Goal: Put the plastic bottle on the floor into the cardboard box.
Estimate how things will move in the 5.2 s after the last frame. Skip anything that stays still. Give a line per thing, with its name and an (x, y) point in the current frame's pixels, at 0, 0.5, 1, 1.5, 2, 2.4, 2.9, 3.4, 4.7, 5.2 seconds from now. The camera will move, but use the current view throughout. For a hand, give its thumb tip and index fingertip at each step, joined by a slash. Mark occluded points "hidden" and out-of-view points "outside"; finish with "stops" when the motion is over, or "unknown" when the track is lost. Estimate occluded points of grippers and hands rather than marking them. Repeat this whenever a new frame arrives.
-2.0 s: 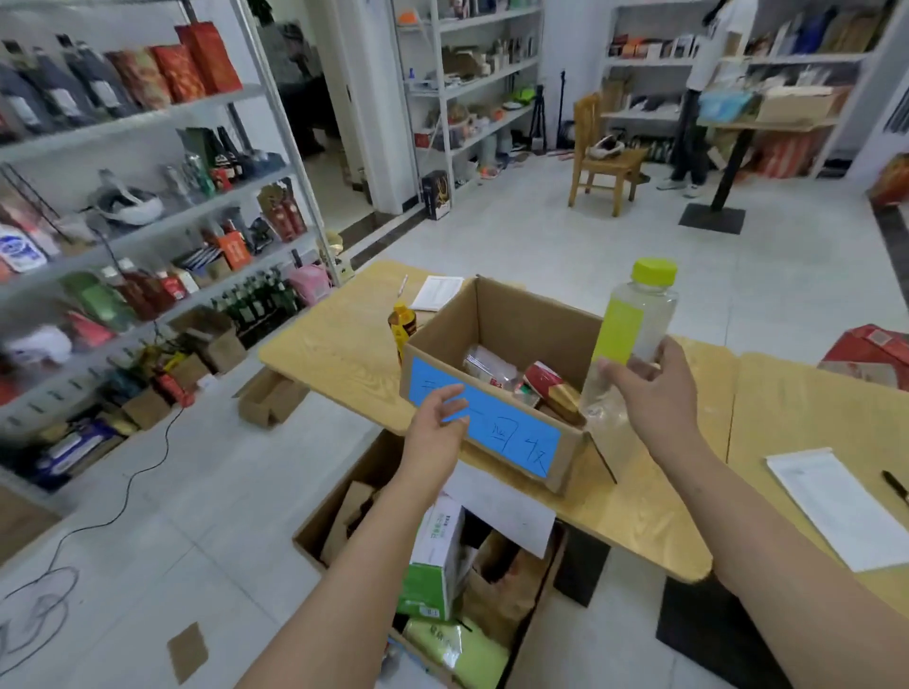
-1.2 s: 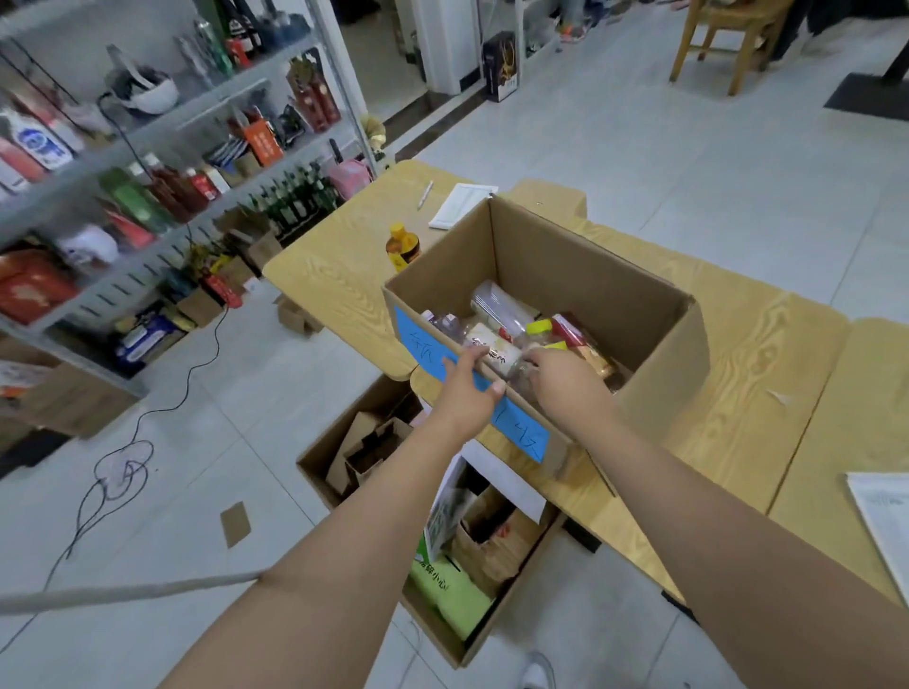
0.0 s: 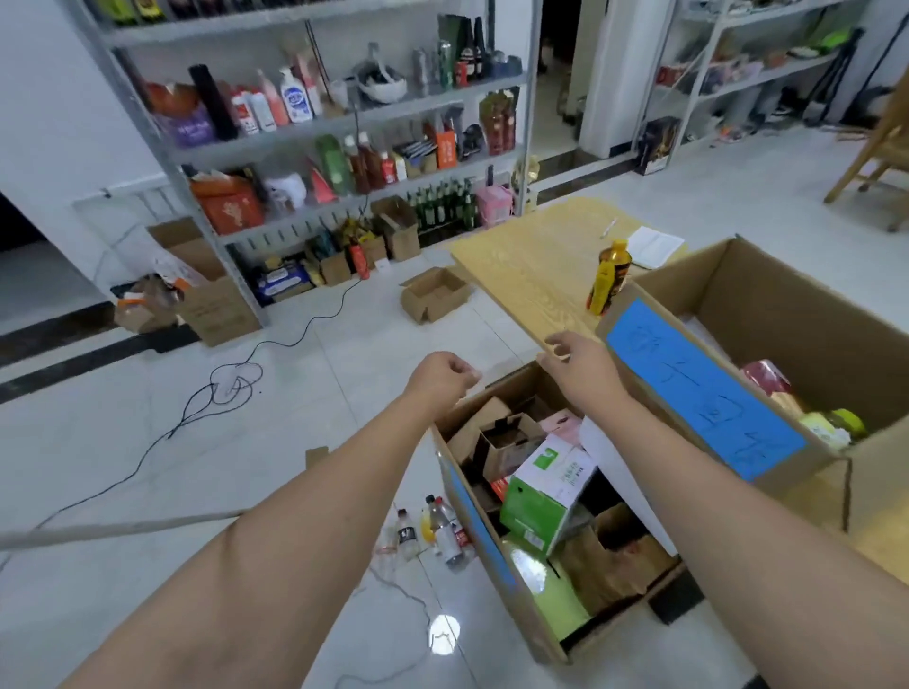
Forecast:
tall clear bottle with black cap and white label: (443, 533) (443, 533) (443, 533) (443, 533) (440, 523) (430, 522) (355, 429) (485, 348) (728, 367) (738, 352)
left hand: (479, 369)/(471, 378) (269, 478)/(270, 477) (280, 521)/(286, 505) (377, 540)/(377, 530) (404, 583)/(406, 577) (399, 555)/(398, 552) (365, 433)/(366, 435) (493, 357)/(506, 356) (752, 387)/(720, 339) (749, 351)/(721, 328)
right hand: (541, 352)/(545, 339) (364, 489)/(385, 475) (370, 491)/(376, 486) (420, 525)/(432, 518) (433, 543)/(451, 526) (420, 542)/(438, 526) (344, 462)/(360, 438) (466, 379)/(483, 364) (748, 394)/(752, 366) (749, 366)/(751, 357)

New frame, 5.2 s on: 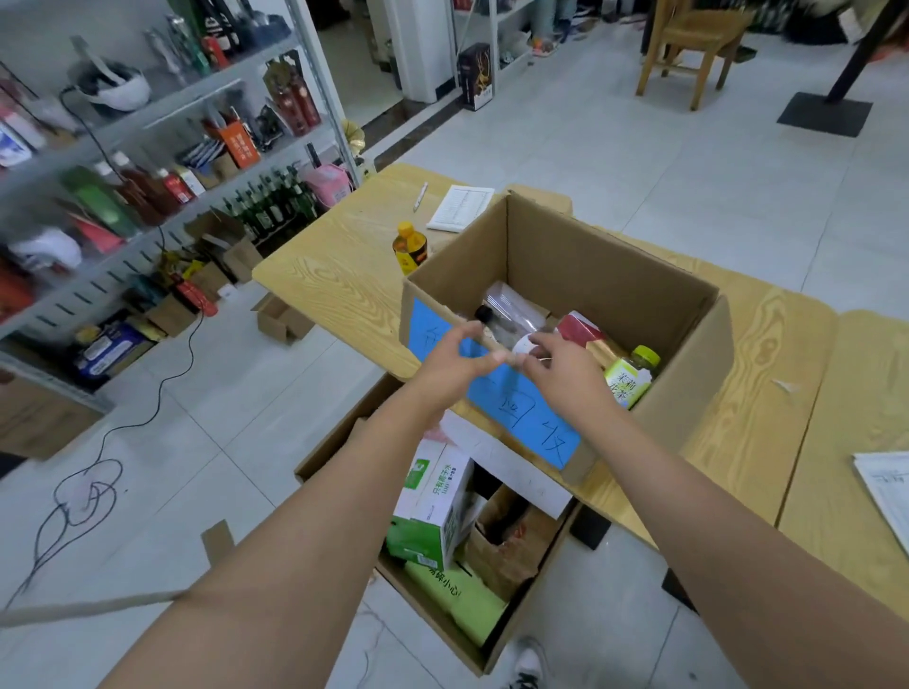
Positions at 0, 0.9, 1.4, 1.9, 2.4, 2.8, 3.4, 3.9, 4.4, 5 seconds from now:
clear bottle with red-edged white label: (316, 596) (316, 596) (316, 596) (316, 596) (316, 596) (313, 597) (277, 598) (140, 511) (281, 408) (564, 279)
left hand: (508, 351)/(487, 324) (76, 497)/(97, 446) outside outside/(86, 680) outside/(250, 679) (285, 667)/(287, 655) (250, 663)/(252, 657) (36, 593)/(37, 566) (197, 465)/(208, 436) (473, 363)/(478, 332)
right hand: (524, 356)/(530, 339) (180, 484)/(212, 421) (88, 600)/(119, 557) (203, 636)/(229, 614) (292, 646)/(315, 630) (308, 635)/(324, 630) (275, 646)/(285, 644) (109, 615)/(109, 617) (230, 540)/(243, 523) (583, 354)/(580, 344)

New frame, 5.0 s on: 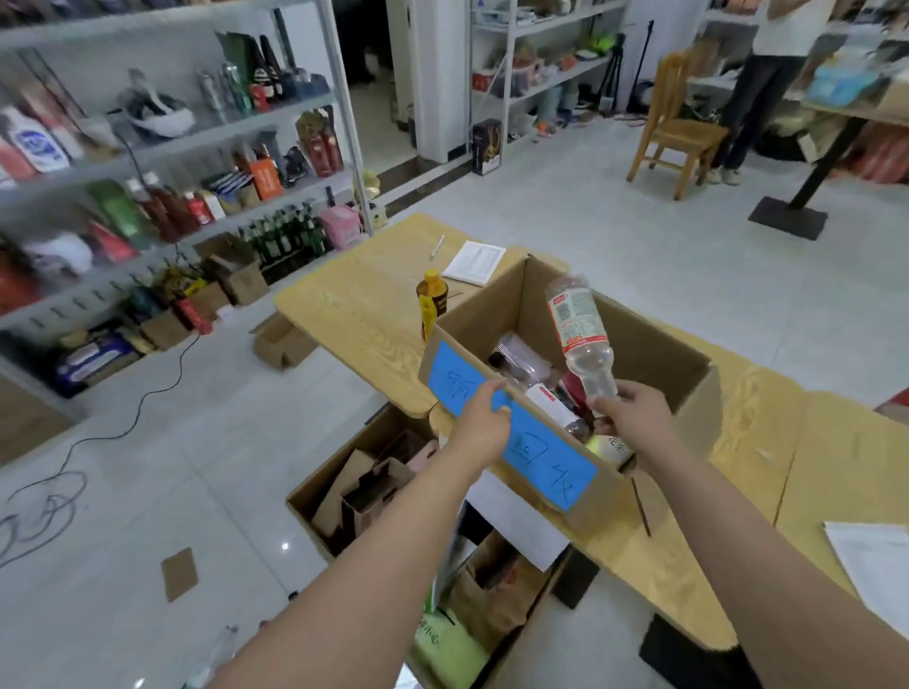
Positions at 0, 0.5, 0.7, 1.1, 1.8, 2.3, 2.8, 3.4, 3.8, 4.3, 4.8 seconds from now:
clear bottle with red-edged white label: (582, 337) (537, 359) (537, 360) (522, 344) stops
water bottle with red cap and red-white label: (351, 592) (351, 592) (351, 592) (351, 592) (351, 592) (351, 592) (351, 592) (351, 592) (349, 588) (298, 603) (45, 512)
left hand: (501, 402)/(505, 375) (527, 392)/(515, 369) (527, 390)/(515, 368) (450, 394)/(441, 374) outside/(8, 619) outside outside/(169, 680) (294, 635)/(295, 625) (303, 660)/(304, 651) (255, 647)/(258, 635) (34, 522)/(50, 493)
right hand: (596, 404)/(593, 395) (568, 405)/(574, 379) (560, 389)/(568, 364) (495, 369)/(510, 340) (55, 625)/(108, 557) (80, 661)/(118, 608) (242, 595)/(255, 585) (332, 604)/(343, 596) (345, 615)/(361, 596) (294, 634)/(308, 611) outside/(34, 516)

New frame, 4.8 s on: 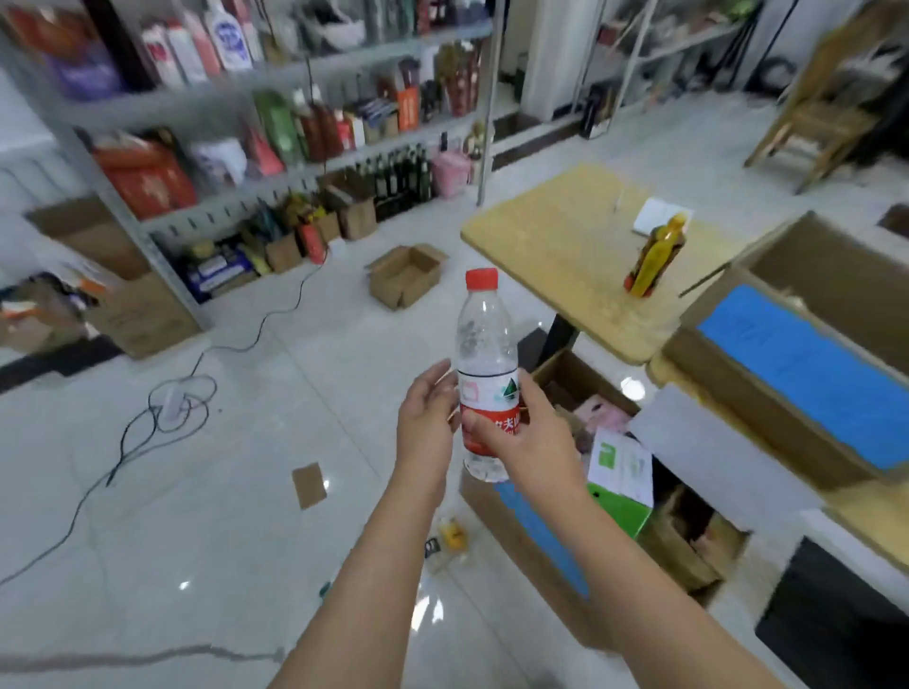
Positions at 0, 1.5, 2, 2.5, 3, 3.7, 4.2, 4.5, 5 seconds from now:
water bottle with red cap and red-white label: (487, 376) (828, 322) (821, 322) (834, 330) stops
left hand: (454, 386)/(455, 364) (859, 341)/(841, 325) (878, 350)/(850, 329) (850, 333)/(842, 312) (682, 366)/(674, 336) (360, 478)/(357, 452) (352, 523)/(348, 510) (393, 540)/(392, 529) (424, 558)/(423, 551)
right hand: (465, 416)/(484, 378) (846, 349)/(850, 316) (832, 355)/(846, 328) (868, 296)/(876, 268) (737, 337)/(740, 297) (420, 456)/(425, 411) (417, 486)/(417, 461) (441, 502)/(442, 482) (448, 541)/(451, 520)

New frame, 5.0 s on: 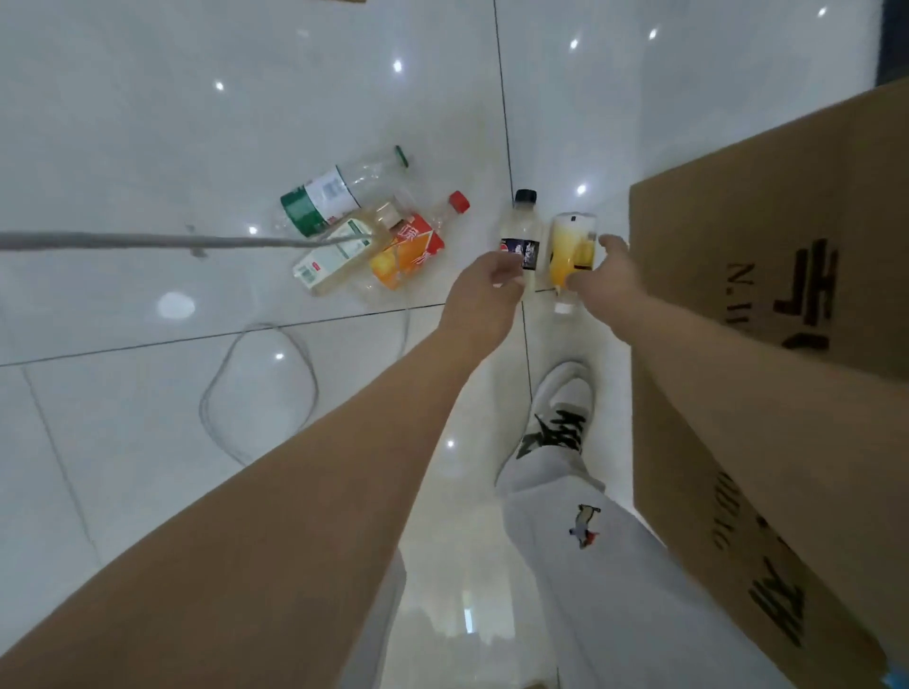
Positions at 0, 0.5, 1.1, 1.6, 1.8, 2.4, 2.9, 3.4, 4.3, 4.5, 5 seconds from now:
left hand: (514, 290)/(519, 270) (498, 294)/(502, 279) unknown
right hand: (571, 279)/(598, 241) (554, 272)/(596, 258) unknown

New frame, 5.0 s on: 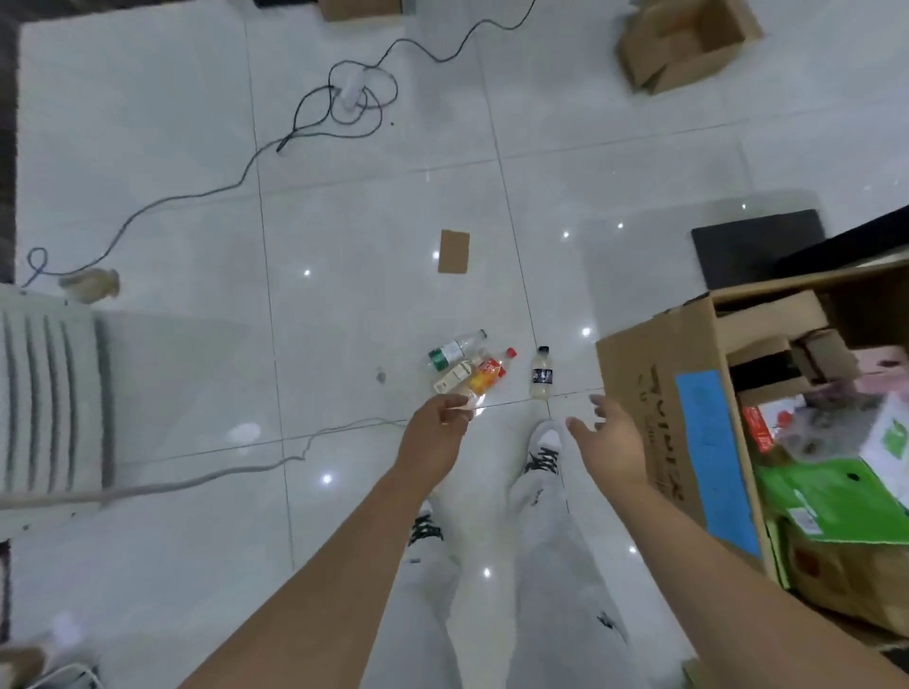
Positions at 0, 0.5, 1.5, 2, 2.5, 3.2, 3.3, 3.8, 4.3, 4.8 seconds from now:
small Pepsi bottle with black cap: (541, 374) (541, 374) (630, 318) hidden hidden hidden outside outside outside hidden
left hand: (463, 419)/(470, 401) (519, 390)/(517, 380) (577, 338)/(577, 313) unknown
right hand: (570, 417)/(589, 396) (550, 376)/(567, 371) (602, 328)/(631, 315) unknown

